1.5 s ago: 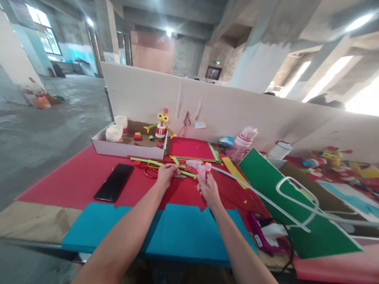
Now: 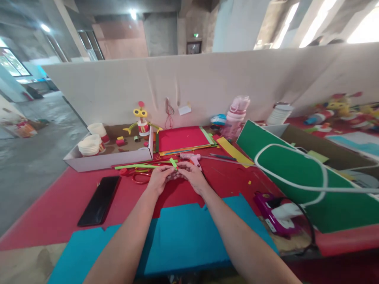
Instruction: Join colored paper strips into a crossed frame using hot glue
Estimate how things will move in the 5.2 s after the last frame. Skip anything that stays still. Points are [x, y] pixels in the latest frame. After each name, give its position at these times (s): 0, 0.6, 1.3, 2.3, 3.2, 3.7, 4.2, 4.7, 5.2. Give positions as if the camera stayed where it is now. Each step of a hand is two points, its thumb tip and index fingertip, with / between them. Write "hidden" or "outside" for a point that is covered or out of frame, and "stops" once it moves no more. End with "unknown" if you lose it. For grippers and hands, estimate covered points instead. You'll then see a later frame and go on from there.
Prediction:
folded green and red paper spring: [174, 164] [174, 165] [175, 165] [181, 169] [180, 168] [177, 169] [177, 170] [176, 166] [176, 166]

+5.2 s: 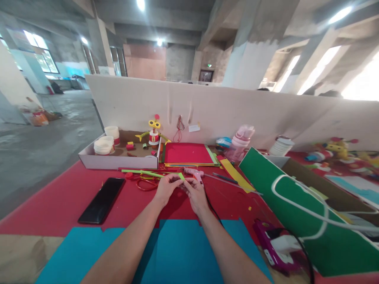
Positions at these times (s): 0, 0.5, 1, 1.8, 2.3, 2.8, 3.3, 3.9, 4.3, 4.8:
folded green and red paper spring: [182, 178] [182, 179] [189, 175] [191, 174] [193, 173] [191, 174] [187, 177] [187, 177] [187, 177] [192, 184]
scissors with red and yellow handles: [151, 184] [151, 184] [151, 184] [158, 186] [137, 195] [153, 198] [165, 200] [166, 199] [166, 200] [165, 219]
long light green paper strip: [143, 172] [143, 172] [143, 172] [133, 175] [133, 173] [139, 186] stops
left hand: [184, 180]/[182, 180] [184, 180]/[182, 181] [168, 168]/[169, 171] [144, 189]/[155, 176] [130, 199]/[137, 183] unknown
right hand: [184, 181]/[185, 180] [184, 181]/[185, 180] [190, 178]/[192, 178] [193, 177]/[193, 175] [196, 176]/[196, 173] [193, 177]/[193, 175] [189, 178]/[189, 176] [189, 179]/[187, 178] [190, 178]/[188, 177] [195, 175]/[193, 175]

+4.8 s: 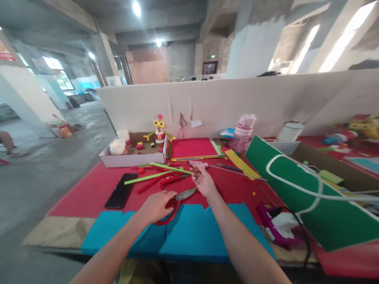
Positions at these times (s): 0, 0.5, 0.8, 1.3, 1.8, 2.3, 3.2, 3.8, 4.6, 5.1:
folded green and red paper spring: [195, 174] [194, 177] [193, 176] [194, 176] [194, 174] [189, 178] [178, 172] stops
long light green paper strip: [148, 177] [144, 180] [150, 161] [148, 165] stops
left hand: [171, 208]/[178, 195] [154, 181]/[156, 175] [160, 166]/[162, 166] [169, 181]/[169, 176] [165, 169]/[168, 166] [183, 180]/[190, 173] [180, 175]/[180, 168] [180, 175]/[179, 170] [173, 169]/[172, 167] [173, 170]/[173, 169]
right hand: [197, 165]/[196, 166] [192, 170]/[192, 170] [192, 171]/[192, 171] [192, 169]/[192, 170] [202, 162]/[192, 164] [198, 162]/[184, 165] [181, 174]/[182, 169] [181, 174]/[181, 170] [186, 171]/[185, 166] [185, 172]/[185, 164]

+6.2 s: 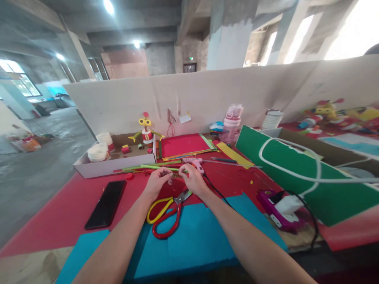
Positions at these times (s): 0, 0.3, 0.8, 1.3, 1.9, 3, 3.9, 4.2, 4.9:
left hand: [173, 174]/[172, 174] [169, 172]/[169, 172] [171, 172]/[170, 172] [172, 173]/[171, 173] [172, 173]/[170, 173] [168, 172]/[168, 169] [167, 168]/[166, 170] [165, 167]/[164, 170] [168, 168]/[170, 167]
right hand: [181, 172]/[180, 174] [190, 162]/[189, 166] [179, 175]/[175, 172] [180, 174]/[178, 175] [179, 174]/[177, 172] [185, 162]/[180, 167] [181, 168]/[178, 165] [181, 169]/[179, 164] [178, 170]/[177, 170]

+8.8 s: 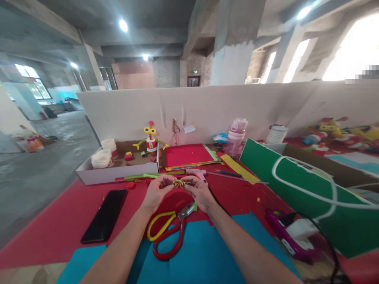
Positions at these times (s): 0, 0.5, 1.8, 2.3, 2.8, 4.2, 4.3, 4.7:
folded green and red paper spring: [179, 183] [175, 183] [171, 183] [176, 175] [163, 161] hidden hidden hidden
small green paper scrap: [195, 207] [195, 207] [195, 207] [195, 207] [195, 207] [273, 276] outside hidden
left hand: [175, 185]/[174, 181] [170, 180]/[170, 177] [161, 177]/[161, 175] [159, 175]/[161, 179] [169, 179]/[169, 184] [168, 182]/[169, 187] [169, 182]/[169, 187] [171, 186]/[171, 194]
right hand: [184, 186]/[184, 179] [182, 187]/[181, 183] [181, 186]/[183, 183] [183, 174]/[185, 172] [162, 160]/[165, 161] outside outside [188, 184]/[183, 185]

